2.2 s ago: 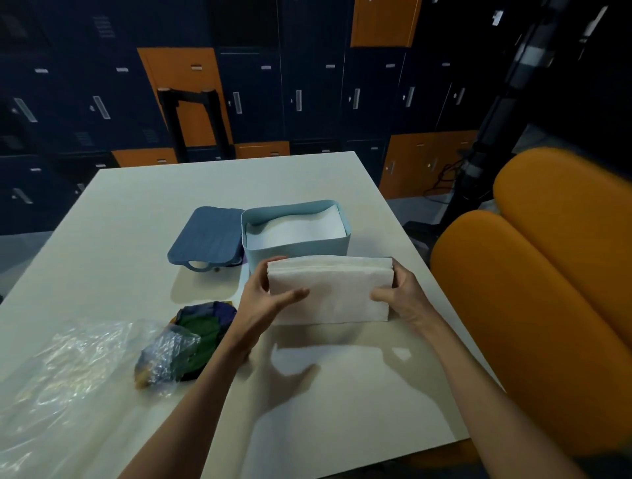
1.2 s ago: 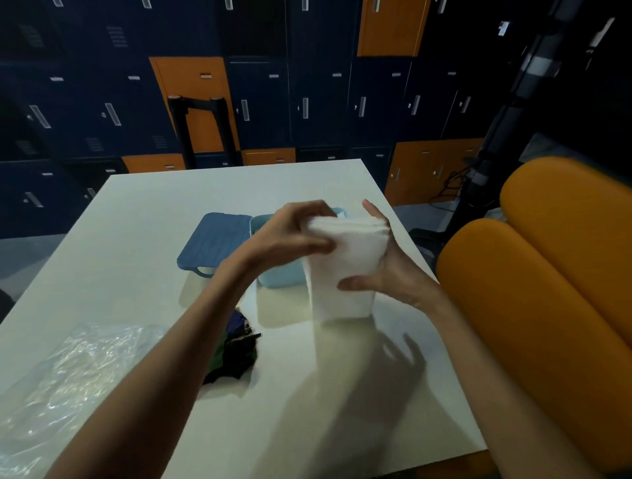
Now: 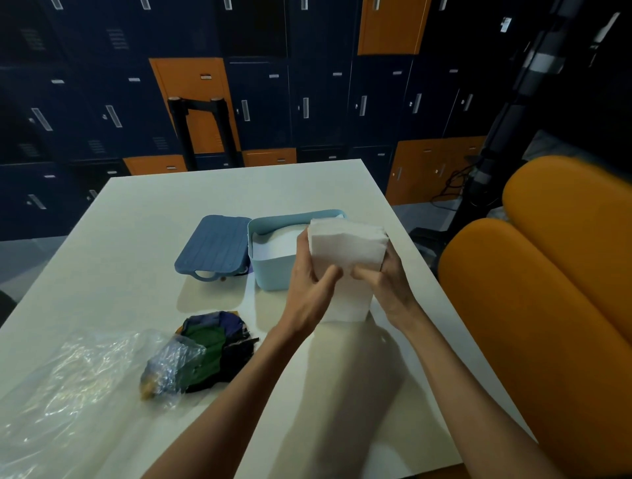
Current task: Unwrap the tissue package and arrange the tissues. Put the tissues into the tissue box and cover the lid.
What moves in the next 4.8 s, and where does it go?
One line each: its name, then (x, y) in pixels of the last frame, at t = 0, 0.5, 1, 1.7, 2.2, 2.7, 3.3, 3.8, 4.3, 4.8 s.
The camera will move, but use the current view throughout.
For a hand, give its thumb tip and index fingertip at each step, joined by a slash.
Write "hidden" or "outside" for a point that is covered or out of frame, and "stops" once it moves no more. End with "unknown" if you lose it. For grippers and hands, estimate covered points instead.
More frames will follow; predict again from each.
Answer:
stack of white tissues: (346, 265) (350, 258) (318, 214) (301, 230) (292, 232) (295, 233) (303, 234) (291, 232) stops
dark blue ribbed lid: (213, 245) (213, 245) (213, 245) (213, 245) (213, 245) (213, 245) (213, 245) (213, 245) (208, 237) (258, 172)
left hand: (337, 268)/(325, 226) (332, 256)/(341, 242) (279, 211)/(269, 217) (268, 225)/(253, 233) (261, 251)/(262, 231) (257, 244)/(259, 229) (270, 247)/(269, 248) (212, 222)/(194, 210) (183, 242)/(183, 247) (207, 151)/(217, 158)
right hand: (351, 269)/(360, 228) (358, 235)/(352, 197) (354, 203)/(355, 207) (339, 225)/(349, 223) (337, 231)/(321, 215) (341, 236)/(325, 223) (342, 234)/(337, 239) (277, 201)/(277, 193) (262, 199)/(258, 197) (305, 127)/(298, 146)

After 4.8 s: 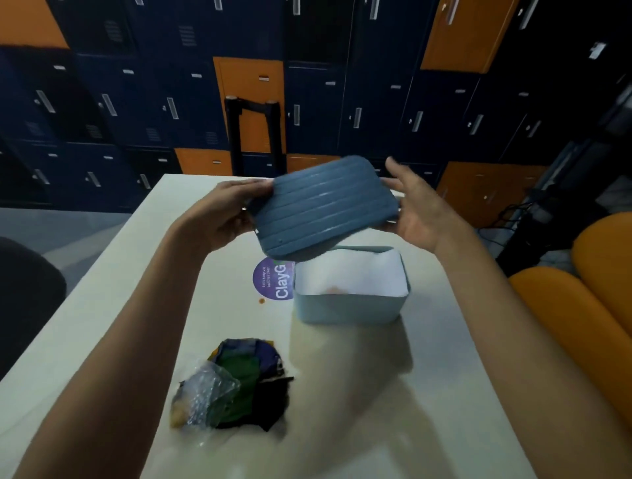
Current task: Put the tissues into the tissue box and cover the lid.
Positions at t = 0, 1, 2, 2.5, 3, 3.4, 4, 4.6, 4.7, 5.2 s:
light blue tissue box: (351, 294) (351, 294) (353, 297) (355, 301) (360, 303) (360, 303) (353, 300) (368, 259) (372, 262) (365, 295)
dark blue ribbed lid: (323, 207) (363, 262) (337, 252) (369, 268) (360, 266) (354, 267) (355, 269) hidden hidden hidden
left hand: (273, 179)/(281, 186) (374, 270)/(353, 212) (334, 292)/(361, 222) (370, 305)/(398, 233) (408, 288)/(400, 243) (414, 279)/(410, 245) (313, 244)/(304, 266) (328, 271)/(320, 217) (330, 286)/(324, 227) (328, 336)/(315, 272)
right hand: (382, 165)/(367, 182) (399, 248)/(398, 254) (408, 273)/(399, 267) (410, 275)/(398, 265) (414, 285)/(406, 276) (415, 284)/(407, 277) (391, 263)/(387, 273) (403, 281)/(409, 228) (407, 290)/(411, 230) (386, 335)/(413, 278)

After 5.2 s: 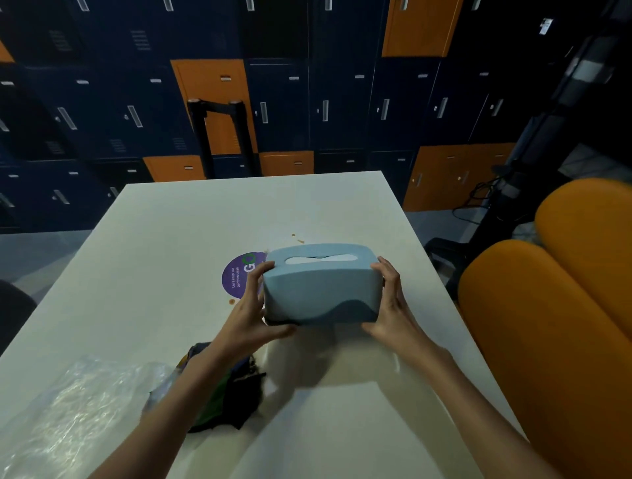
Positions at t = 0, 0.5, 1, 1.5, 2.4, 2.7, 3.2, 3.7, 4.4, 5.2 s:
light blue tissue box: (322, 283) (322, 292) (322, 296) (320, 295) (321, 297) (321, 298) (318, 302) (317, 297) stops
white tissue sheet: (321, 259) (315, 278) (315, 278) (309, 276) (320, 277) (323, 277) (309, 280) (306, 279) (311, 275) (319, 274)
left hand: (294, 328)/(276, 267) (292, 314)/(273, 269) (291, 272)/(293, 255) (296, 274)/(296, 254) (318, 284)/(317, 283) (301, 286)/(303, 281) (304, 279)/(307, 274) (306, 283)/(299, 280) (314, 273)/(304, 271) (315, 261)/(302, 270)
right hand: (353, 321)/(371, 263) (348, 291)/(350, 269) (340, 273)/(327, 278) (315, 271)/(310, 268) (332, 269)/(327, 265) (339, 270)/(334, 266) (304, 280)/(318, 277) (309, 272)/(318, 269) (314, 260)/(320, 273) (322, 273)/(326, 273)

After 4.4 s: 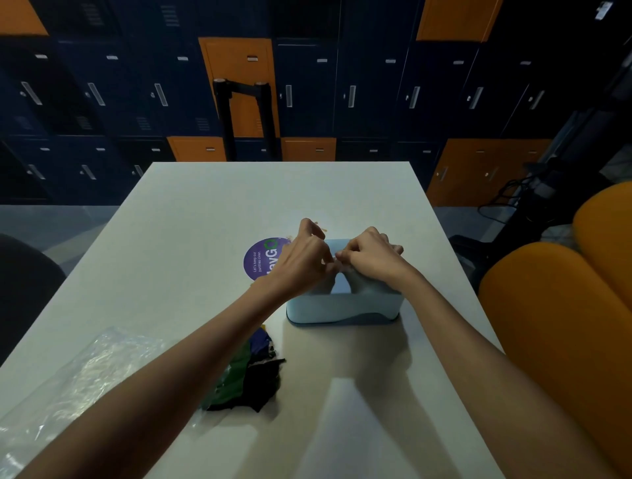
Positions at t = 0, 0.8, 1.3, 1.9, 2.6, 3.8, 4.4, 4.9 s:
light blue tissue box: (344, 288) (344, 288) (346, 287) (345, 288) (345, 291) (345, 298) (354, 307) (349, 305)
white tissue sheet: (337, 265) (345, 265) (352, 264) (345, 262) (335, 268) (339, 276) (356, 282) (348, 283)
left hand: (339, 263)/(328, 261) (340, 251)/(326, 259) (347, 263)/(331, 260) (346, 264)/(336, 255) (330, 268)/(327, 263) (330, 270)/(329, 266) (350, 284)/(342, 272) (333, 268)/(333, 266)
right hand: (339, 250)/(345, 264) (347, 263)/(351, 264) (354, 243)/(353, 249) (343, 258)/(351, 260) (332, 263)/(337, 259) (350, 272)/(348, 257) (348, 251)/(352, 247) (357, 260)/(356, 249)

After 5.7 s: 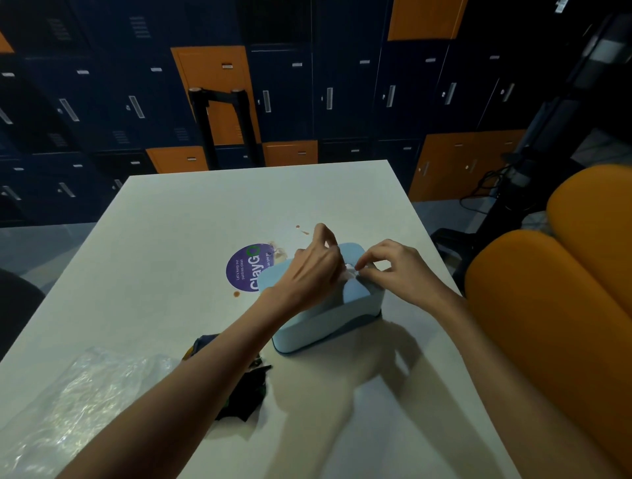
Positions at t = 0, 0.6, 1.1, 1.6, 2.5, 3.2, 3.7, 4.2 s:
light blue tissue box: (326, 303) (324, 305) (321, 304) (324, 304) (327, 298) (321, 309) (322, 302) (323, 287)
white tissue sheet: (349, 272) (339, 271) (316, 279) (325, 274) (325, 268) (315, 282) (310, 275) (311, 257)
left hand: (349, 266)/(336, 264) (343, 270)/(328, 258) (333, 253)/(323, 267) (324, 254)/(315, 246) (296, 274)/(290, 260) (286, 285)/(305, 279) (288, 294)/(281, 279) (274, 251)/(279, 249)
right hand: (360, 269)/(357, 267) (346, 264)/(351, 265) (335, 268)/(347, 268) (329, 258)/(334, 256) (350, 262)/(349, 256) (344, 260)/(325, 268) (336, 275)/(326, 262) (339, 251)/(361, 267)

